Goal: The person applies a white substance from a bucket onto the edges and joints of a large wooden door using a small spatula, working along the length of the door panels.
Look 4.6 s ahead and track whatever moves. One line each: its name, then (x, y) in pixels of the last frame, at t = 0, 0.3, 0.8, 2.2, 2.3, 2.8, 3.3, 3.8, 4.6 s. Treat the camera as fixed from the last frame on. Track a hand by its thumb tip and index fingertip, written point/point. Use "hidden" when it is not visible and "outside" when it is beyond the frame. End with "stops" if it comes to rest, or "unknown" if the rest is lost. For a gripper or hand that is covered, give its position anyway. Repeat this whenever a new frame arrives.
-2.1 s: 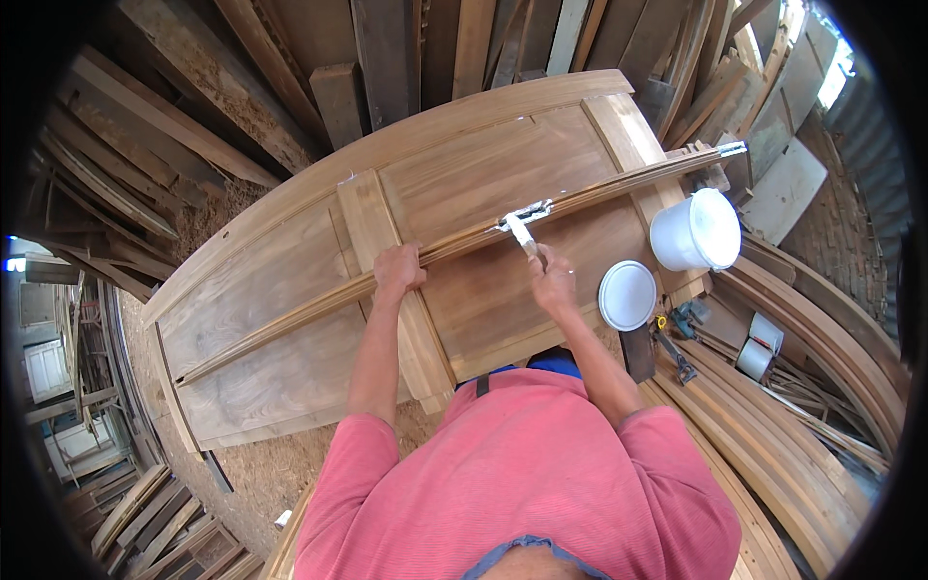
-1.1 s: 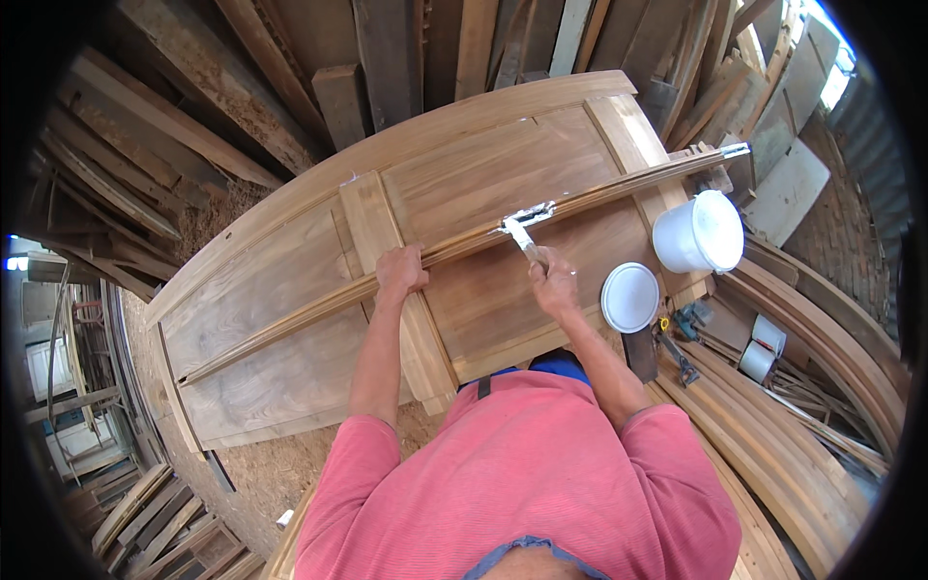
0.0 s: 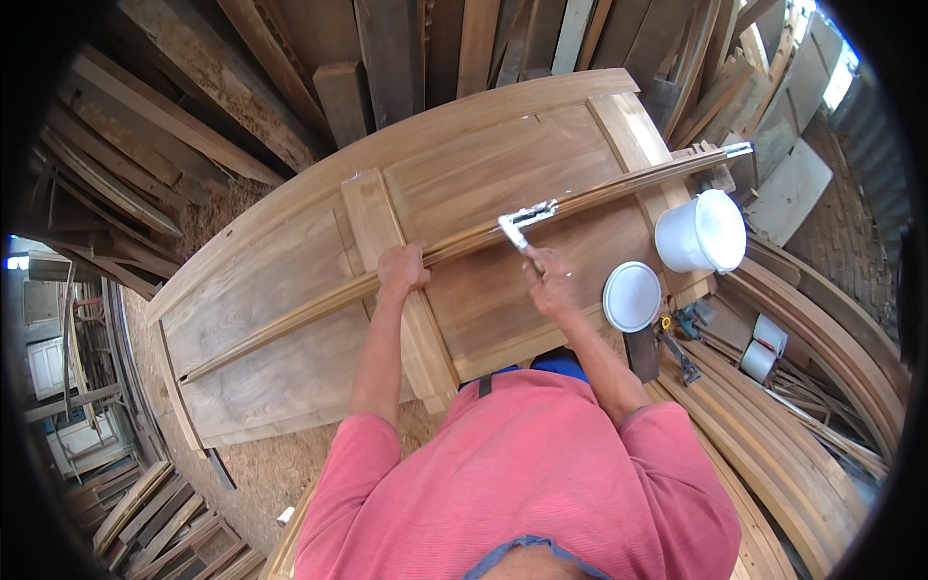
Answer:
small wooden glue spatula: (523, 246) (557, 231) (563, 230) (570, 213) (560, 212) (562, 214) (747, 212) (710, 217) (587, 225)
right hand: (532, 265)/(530, 251) (559, 248)/(557, 244) (567, 241)/(565, 243) (588, 215)/(586, 217) (567, 221)/(571, 223) (574, 218)/(579, 222) (751, 212)/(751, 213) (707, 216)/(710, 211) (600, 238)/(600, 223)

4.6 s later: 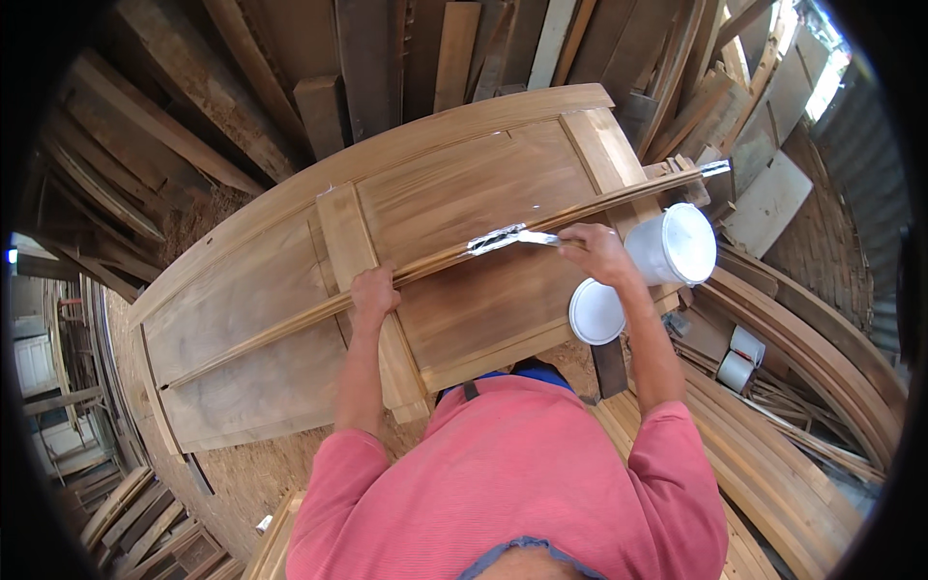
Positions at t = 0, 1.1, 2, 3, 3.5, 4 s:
small wooden glue spatula: (551, 239) (514, 239) (507, 241) (612, 215) (617, 204) (678, 222)
left hand: (387, 289)/(390, 274) (396, 290)/(397, 279) (394, 291)/(394, 280) (389, 286)/(388, 265) (468, 202)/(501, 189) (512, 203)/(536, 215)
right hand: (563, 252)/(565, 237) (519, 235)/(525, 234) (507, 244)/(516, 245) (628, 231)/(616, 239) (636, 220)/(622, 225) (694, 243)/(678, 243)

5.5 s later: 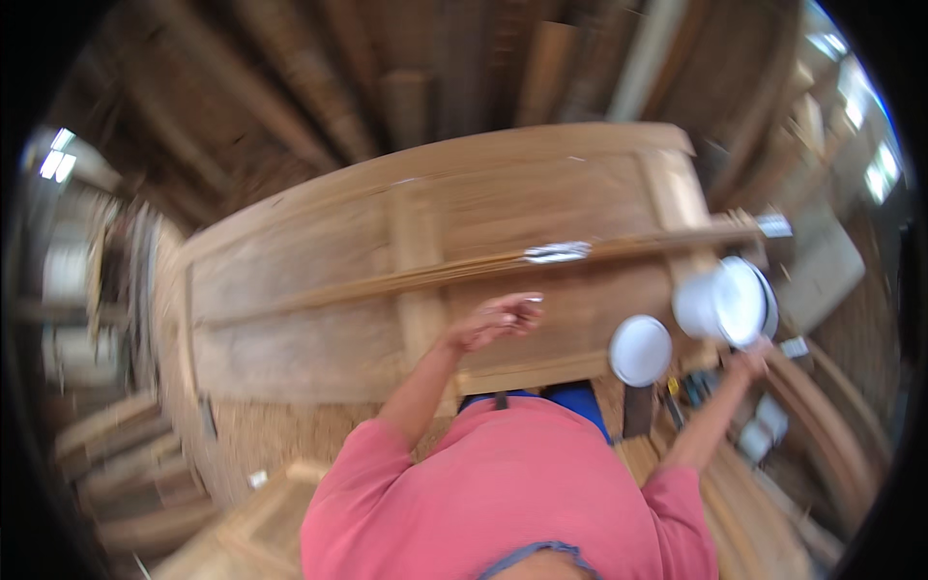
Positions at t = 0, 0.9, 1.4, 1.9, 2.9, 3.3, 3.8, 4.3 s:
small wooden glue spatula: hidden (749, 233) (311, 304) (218, 345) (222, 338) (268, 369) (288, 347) (272, 350)
white plastic bucket: (722, 303) (643, 325) (356, 375) (274, 388) (236, 375) (265, 364) stops
left hand: (510, 320)/(532, 296) (369, 414)/(373, 392) (315, 508)/(321, 500) (287, 494)/(290, 487) (216, 364)/(197, 352) (211, 323)/(194, 298) (210, 333)/(195, 309) (209, 333)/(196, 310)
right hand: (746, 335)/(756, 328) (730, 258)/(719, 267) (317, 327)/(338, 334) (227, 359)/(236, 367) (220, 363)/(244, 358) (267, 380)/(275, 368) (288, 359)/(294, 346) (270, 358)/(279, 347)

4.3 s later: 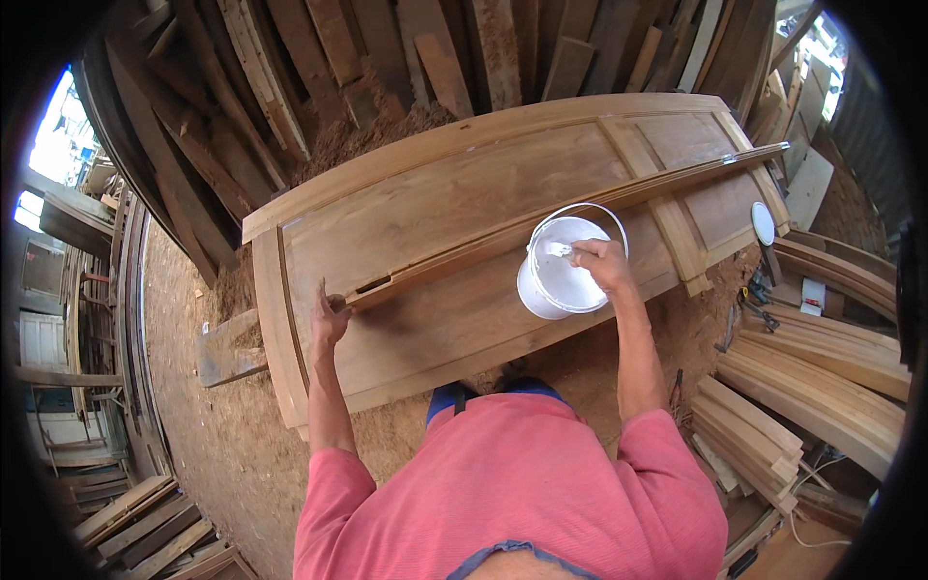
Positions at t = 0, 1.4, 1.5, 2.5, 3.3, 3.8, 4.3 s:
small wooden glue spatula: (567, 251) (392, 291) (391, 291) (390, 288) (425, 268) (594, 260) (577, 256)
left hand: (351, 310)/(321, 279) (368, 320)/(363, 291) (368, 320)/(364, 291) (243, 349)/(225, 354) (271, 352)/(255, 344) (365, 317)/(350, 288) (362, 318)/(353, 299)
right hand: (575, 256)/(571, 248) (408, 285)/(403, 281) (406, 285)/(401, 282) (408, 285)/(402, 284) (450, 270)/(446, 260) (601, 262)/(604, 255) (583, 259)/(583, 253)

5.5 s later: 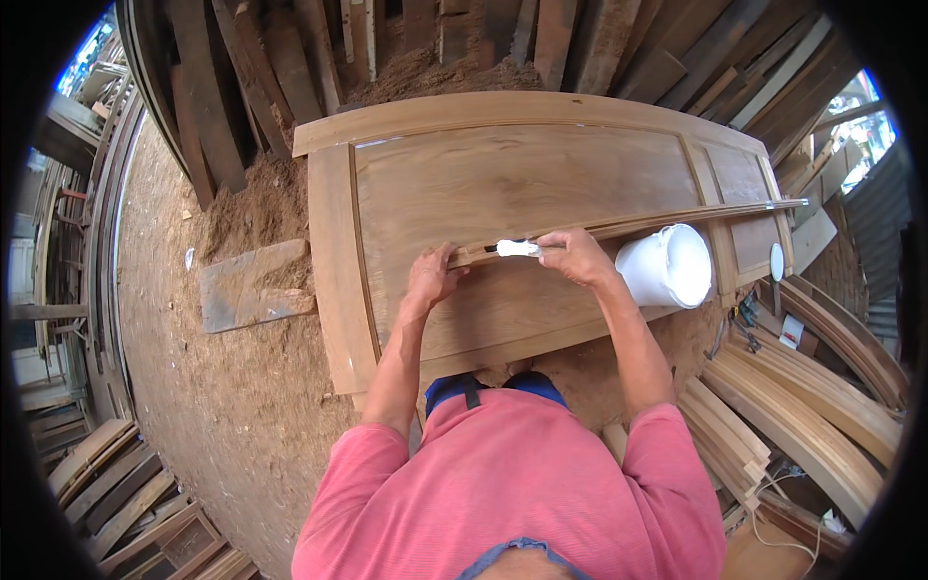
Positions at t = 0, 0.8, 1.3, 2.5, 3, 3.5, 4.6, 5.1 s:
small wooden glue spatula: (532, 249) (518, 245) (523, 245) (517, 257) (506, 250) (527, 241) (533, 265) (520, 268)
right hand: (542, 260)/(540, 245) (533, 249)/(538, 251) (536, 248)/(543, 253) (531, 264)/(535, 265) (534, 263)/(532, 258) (543, 243)/(548, 246) (543, 278)/(534, 283) (531, 282)/(520, 292)

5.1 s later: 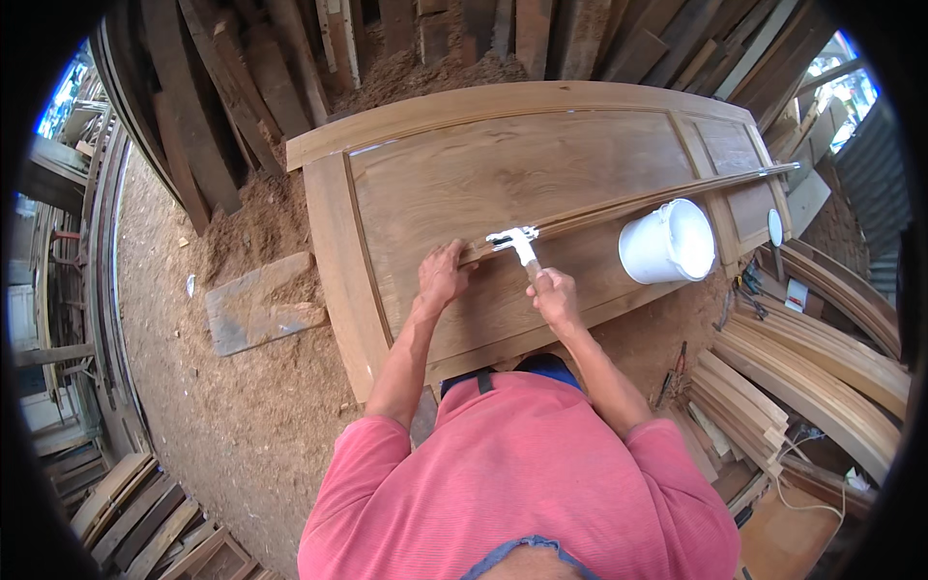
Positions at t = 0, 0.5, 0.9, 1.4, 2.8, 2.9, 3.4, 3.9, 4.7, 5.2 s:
small wooden glue spatula: (528, 258) (541, 248) (531, 258) (557, 251) (510, 257) (509, 265) (513, 265) (518, 248) (512, 240) (567, 236)
right hand: (540, 270)/(531, 282) (549, 268)/(551, 258) (541, 280)/(550, 256) (566, 276)/(571, 248) (524, 279)/(520, 262) (524, 285)/(520, 266) (527, 286)/(524, 261) (536, 272)/(527, 251) (539, 251)/(534, 240) (595, 246)/(588, 239)

